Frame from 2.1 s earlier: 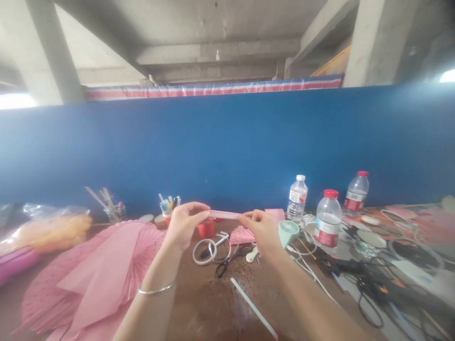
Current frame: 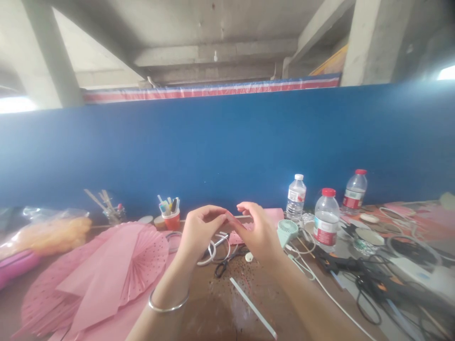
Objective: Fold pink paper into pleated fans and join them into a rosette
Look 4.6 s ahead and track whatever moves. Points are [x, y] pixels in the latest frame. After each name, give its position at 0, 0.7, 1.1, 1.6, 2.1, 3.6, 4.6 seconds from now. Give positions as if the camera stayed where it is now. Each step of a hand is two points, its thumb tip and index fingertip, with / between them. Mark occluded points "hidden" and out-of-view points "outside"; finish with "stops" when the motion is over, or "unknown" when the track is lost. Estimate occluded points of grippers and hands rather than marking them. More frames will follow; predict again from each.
pink pleated paper fan: [231, 223] [235, 220] [236, 220] [236, 220] [230, 211] [218, 210] [220, 210]
thin white tape backing strip: hidden hidden hidden hidden [241, 215] [239, 283] [239, 283]
left hand: [227, 216]/[228, 213] [233, 216]/[234, 213] [234, 219]/[237, 214] [233, 217]/[235, 213] [224, 211]/[224, 207] [203, 207]/[202, 204] [203, 207]/[201, 203]
right hand: [234, 220]/[235, 213] [241, 218]/[234, 216] [241, 218]/[234, 219] [240, 217]/[235, 217] [247, 212]/[245, 214] [234, 219]/[234, 219] [237, 217]/[237, 217]

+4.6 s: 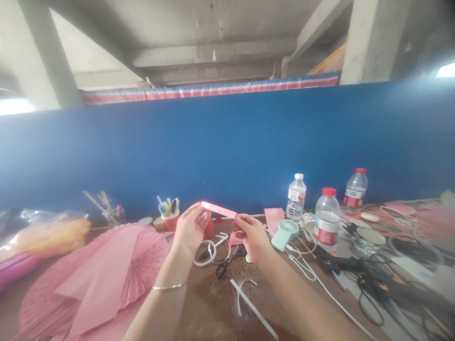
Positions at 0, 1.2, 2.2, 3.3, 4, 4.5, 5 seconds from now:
pink pleated paper fan: [220, 210] [228, 210] [221, 208] [222, 223] [226, 228] [225, 234] [227, 251]
pink pleated paper fan: [237, 237] [237, 237] [237, 237] [250, 221] [248, 211] [247, 210] [255, 224]
left hand: [203, 207]/[201, 204] [215, 207]/[213, 204] [204, 208]/[202, 205] [209, 213]/[211, 209] [218, 219]/[218, 218] [219, 223]/[218, 223] [219, 237]/[223, 239]
right hand: [237, 217]/[237, 218] [244, 218]/[243, 221] [261, 211]/[252, 214] [258, 230]/[258, 232] [249, 224]/[252, 223] [245, 224]/[249, 225] [251, 243]/[254, 243]

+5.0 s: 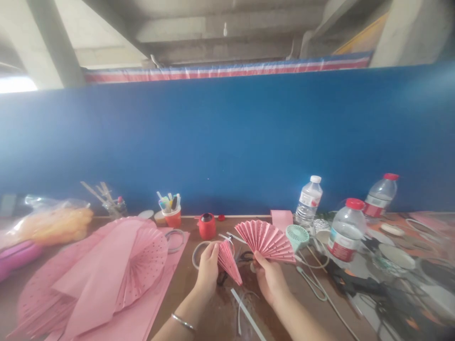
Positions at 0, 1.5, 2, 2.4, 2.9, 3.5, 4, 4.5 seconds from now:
pink pleated paper fan: [228, 260] [220, 244] [221, 245] [226, 235] [215, 240] [223, 254] stops
pink pleated paper fan: [264, 241] [243, 280] [243, 284] [258, 252] [261, 248] [270, 257] stops
left hand: [221, 245]/[224, 246] [220, 243]/[208, 239] [219, 245]/[212, 239] [223, 251]/[223, 247] [231, 252]/[231, 252] [240, 260]/[238, 256] [241, 262]/[239, 260] [240, 264]/[239, 261]
right hand: [256, 254]/[259, 253] [237, 283]/[239, 271] [236, 277]/[244, 272] [251, 260]/[252, 245] [253, 260]/[254, 251] [250, 260]/[248, 256] stops

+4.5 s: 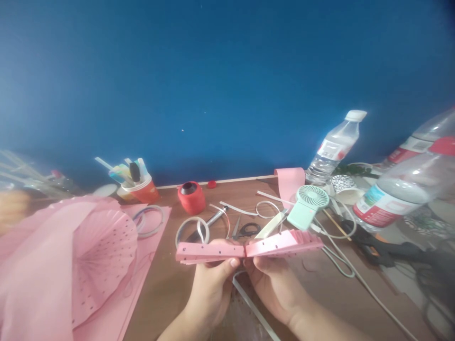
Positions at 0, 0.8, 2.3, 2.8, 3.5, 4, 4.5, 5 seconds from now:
pink pleated paper fan: [210, 251] [210, 255] [210, 235] [211, 232] [215, 229] stops
pink pleated paper fan: [283, 244] [284, 242] [268, 227] [266, 227] stops
left hand: [238, 259]/[235, 253] [240, 262]/[236, 253] [238, 251]/[233, 247] [236, 250]/[225, 244] [238, 252]/[230, 242] [238, 252]/[229, 242] [237, 251]/[228, 240] [238, 251]/[230, 238]
right hand: [253, 261]/[251, 243] [255, 261]/[248, 246] [248, 252]/[244, 236] [246, 252]/[243, 237] [243, 250]/[240, 241] stops

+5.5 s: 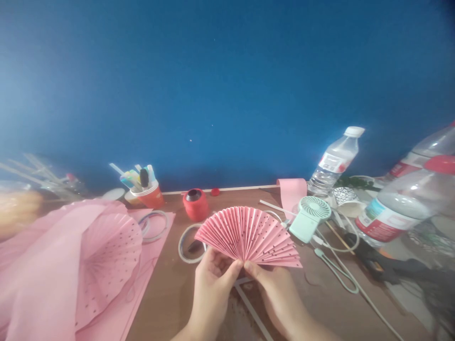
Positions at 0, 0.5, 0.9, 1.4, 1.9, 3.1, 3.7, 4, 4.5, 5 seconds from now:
pink pleated paper fan: [221, 234] [223, 235] [223, 235] [223, 235] [225, 234] [230, 234] [237, 236] [250, 243] [259, 247] [255, 266]
pink pleated paper fan: [268, 238] [268, 238] [269, 239] [269, 239] [268, 238] [267, 238] [264, 239] [271, 271] [270, 255] [260, 269]
left hand: [241, 258]/[234, 246] [242, 260]/[235, 247] [240, 260]/[235, 246] [241, 260]/[235, 247] [240, 259]/[237, 249] [243, 261]/[245, 254] [245, 263]/[252, 257] [247, 272]/[256, 251] [252, 272]/[253, 294] [257, 291]/[255, 284]
right hand: [246, 259]/[243, 246] [248, 257]/[243, 246] [248, 258]/[242, 245] [248, 258]/[242, 249] [245, 260]/[244, 245] [244, 263]/[239, 249] [248, 259]/[236, 257] [245, 274]/[243, 248] [257, 269]/[243, 253] [267, 249]/[259, 246]

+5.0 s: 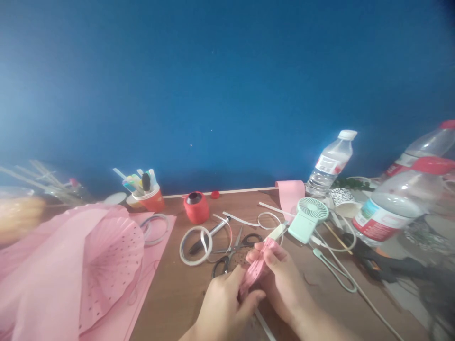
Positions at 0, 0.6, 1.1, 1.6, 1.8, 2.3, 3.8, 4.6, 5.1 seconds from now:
pink pleated paper fan: [255, 266] [246, 249] [211, 228] [206, 220] [203, 219] [201, 223] [213, 214] [218, 214] [216, 219]
pink pleated paper fan: [260, 269] [261, 252] [256, 224] [256, 214] [255, 212] [251, 221] [262, 213] [268, 214] [266, 220]
left hand: [257, 291]/[255, 284] [246, 274]/[245, 281] [215, 245]/[214, 242] [209, 241]/[207, 235] [211, 246]/[202, 232] [200, 244]/[205, 246] [217, 249]/[214, 242] [232, 254]/[228, 244] [237, 255]/[228, 244]
right hand: [266, 249]/[259, 247] [254, 259]/[247, 246] [273, 236]/[266, 233] [268, 237]/[271, 231] [260, 242]/[261, 235] [259, 248]/[257, 241] [257, 248]/[255, 236] [255, 250]/[255, 230] [249, 256]/[249, 244]

